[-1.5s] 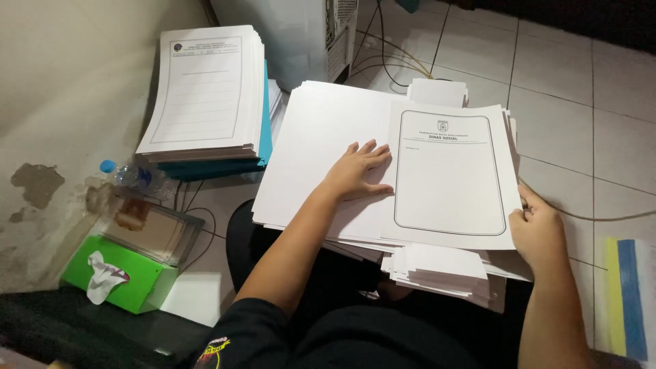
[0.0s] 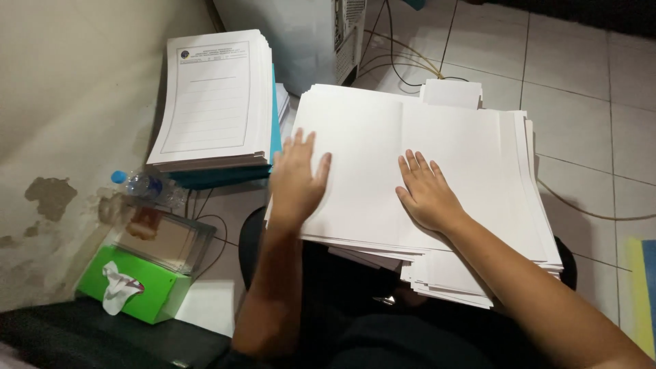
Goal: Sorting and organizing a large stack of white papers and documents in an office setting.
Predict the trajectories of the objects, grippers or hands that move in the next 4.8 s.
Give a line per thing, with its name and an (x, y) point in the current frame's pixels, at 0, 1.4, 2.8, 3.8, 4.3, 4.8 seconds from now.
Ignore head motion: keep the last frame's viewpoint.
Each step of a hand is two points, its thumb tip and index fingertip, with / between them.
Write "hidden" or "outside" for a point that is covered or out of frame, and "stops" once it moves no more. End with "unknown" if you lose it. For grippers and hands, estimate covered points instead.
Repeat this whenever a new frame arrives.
left hand: (333, 156)/(315, 136) (400, 181)/(397, 157) (399, 218)/(392, 189) (427, 173)/(418, 160) (425, 171)/(416, 151) (448, 174)/(425, 145)
right hand: (397, 187)/(400, 161) (467, 173)/(484, 157) (393, 157)/(395, 136) (510, 256)/(525, 228) (551, 245)/(543, 223) (483, 134)/(506, 122)

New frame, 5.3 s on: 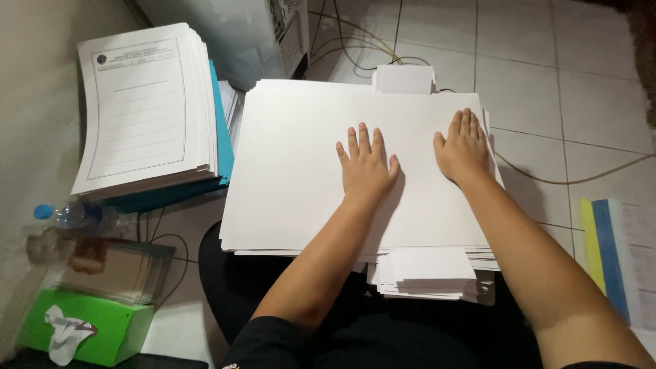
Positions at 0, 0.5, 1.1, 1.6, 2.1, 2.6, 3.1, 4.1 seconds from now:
white Dinas Sosial folder: (359, 169) (369, 173) (370, 167) (364, 173) (372, 169) (379, 173) (377, 179) (372, 177)
left hand: (393, 159)/(377, 132) (357, 136)/(349, 121) (355, 143)/(350, 125) (387, 177)/(380, 153) (386, 115)/(371, 95) (376, 149)/(367, 124) (344, 162)/(337, 134) (368, 161)/(362, 136)
right hand: (439, 134)/(460, 116) (389, 184)/(402, 157) (392, 116)/(415, 96) (436, 143)/(461, 127) (438, 143)/(463, 125) (437, 141)/(462, 125) (356, 163)/(353, 137) (418, 143)/(441, 118)

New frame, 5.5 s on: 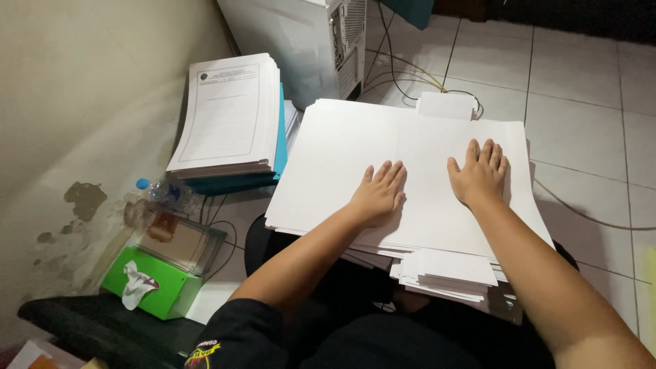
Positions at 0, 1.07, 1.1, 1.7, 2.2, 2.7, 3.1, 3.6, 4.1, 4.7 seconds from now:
white Dinas Sosial folder: (405, 179) (361, 175) stops
white lined folder with round blue logo: (220, 113) (220, 113) (220, 113) (223, 111) (225, 114) (235, 134) (358, 179) (459, 178) (463, 185) (460, 186)
left hand: (403, 193)/(404, 171) (398, 213)/(395, 189) (396, 220)/(394, 195) (262, 144)/(249, 137) (254, 156)/(251, 160) (254, 183)/(258, 185) (425, 242)/(434, 232) (388, 178)/(390, 173) (401, 192)/(401, 165) (409, 200)/(403, 162)
right hand: (452, 158)/(475, 145) (462, 157)/(488, 145) (459, 158)/(485, 145) (354, 189)/(367, 165) (355, 190)/(366, 164) (359, 187)/(368, 164) (405, 199)/(399, 175) (509, 218)/(513, 187) (515, 218)/(523, 187) (518, 218)/(531, 193)

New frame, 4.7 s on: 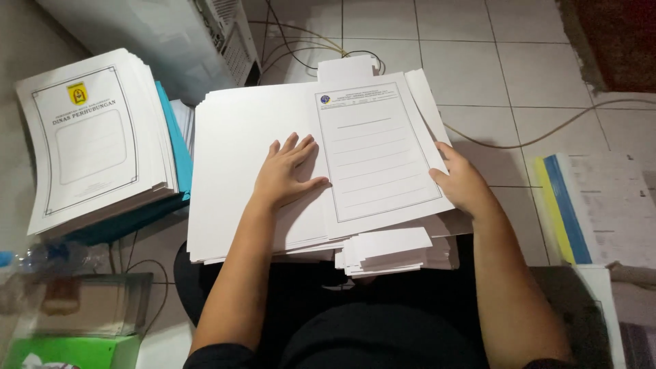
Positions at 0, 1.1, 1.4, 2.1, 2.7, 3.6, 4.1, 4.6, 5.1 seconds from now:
white lined folder with round blue logo: (377, 154) (364, 156) (361, 153) (358, 149) (316, 169) (322, 162) (313, 169) (314, 163) (312, 158)
left hand: (333, 182)/(317, 143) (328, 185)/(316, 146) (327, 185)/(316, 149) (320, 170)/(316, 145) (243, 139)/(260, 128) (314, 135)/(311, 116) stops
right hand: (434, 171)/(440, 143) (437, 171)/(437, 140) (436, 171)/(432, 141) (429, 121)/(391, 123) (314, 202)/(312, 164) (331, 187)/(319, 168) (426, 205)/(417, 176) (446, 184)/(445, 175) (393, 95)/(394, 76)

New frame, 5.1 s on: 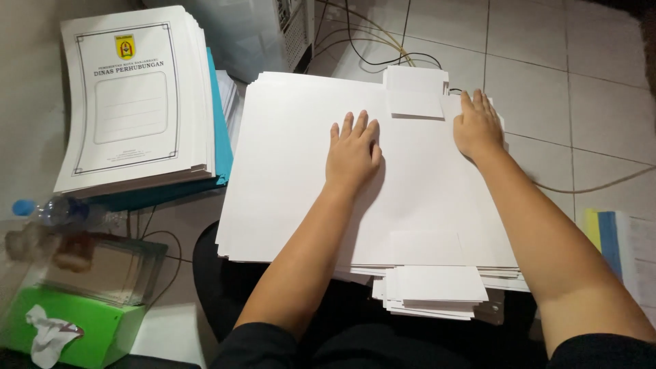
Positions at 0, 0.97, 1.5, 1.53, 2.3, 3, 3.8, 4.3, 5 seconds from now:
white lined folder with round blue logo: (367, 172) (410, 298) (383, 242) (381, 235) (347, 174) (369, 206) (385, 178) (386, 217) (426, 187)
left hand: (374, 146)/(376, 123) (379, 155)/(378, 131) (379, 155)/(377, 128) (378, 154)/(376, 128) (370, 148)/(368, 123) (374, 146)/(371, 122) (368, 146)/(370, 124) (389, 164)/(389, 137) (385, 103)/(371, 82)
right hand: (463, 116)/(466, 94) (465, 242)/(457, 265) (416, 226)/(438, 183) (414, 214)/(436, 174) (378, 109)/(392, 90) (416, 300)/(426, 222) (374, 108)/(399, 80) (435, 155)/(462, 137) (436, 152)/(462, 133)

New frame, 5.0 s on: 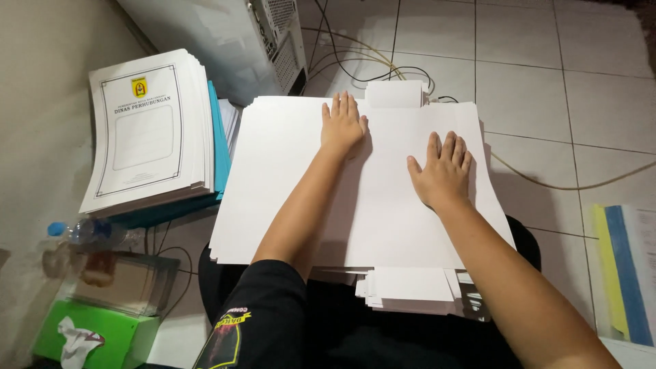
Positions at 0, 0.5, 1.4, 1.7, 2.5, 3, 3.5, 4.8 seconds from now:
white lined folder with round blue logo: (359, 182) (313, 240) (256, 275) stops
white Dinas Perhubungan folder with yellow crest: (144, 131) (144, 131) (144, 131) (141, 130) (349, 140) (438, 183) (416, 190) (414, 178)
left hand: (364, 116)/(351, 98) (376, 252)/(374, 221) (181, 190)/(174, 178) (171, 178)/(172, 178) (383, 247)/(403, 226) (342, 188)/(352, 179) (355, 207)/(349, 167) (356, 197)/(350, 167)
right hand: (410, 157)/(436, 137) (395, 163)/(419, 143) (321, 190)/(340, 162) (320, 192)/(338, 164) (392, 203)/(383, 203) (485, 232)/(481, 202) (464, 234)/(482, 191) (481, 165)/(434, 171)

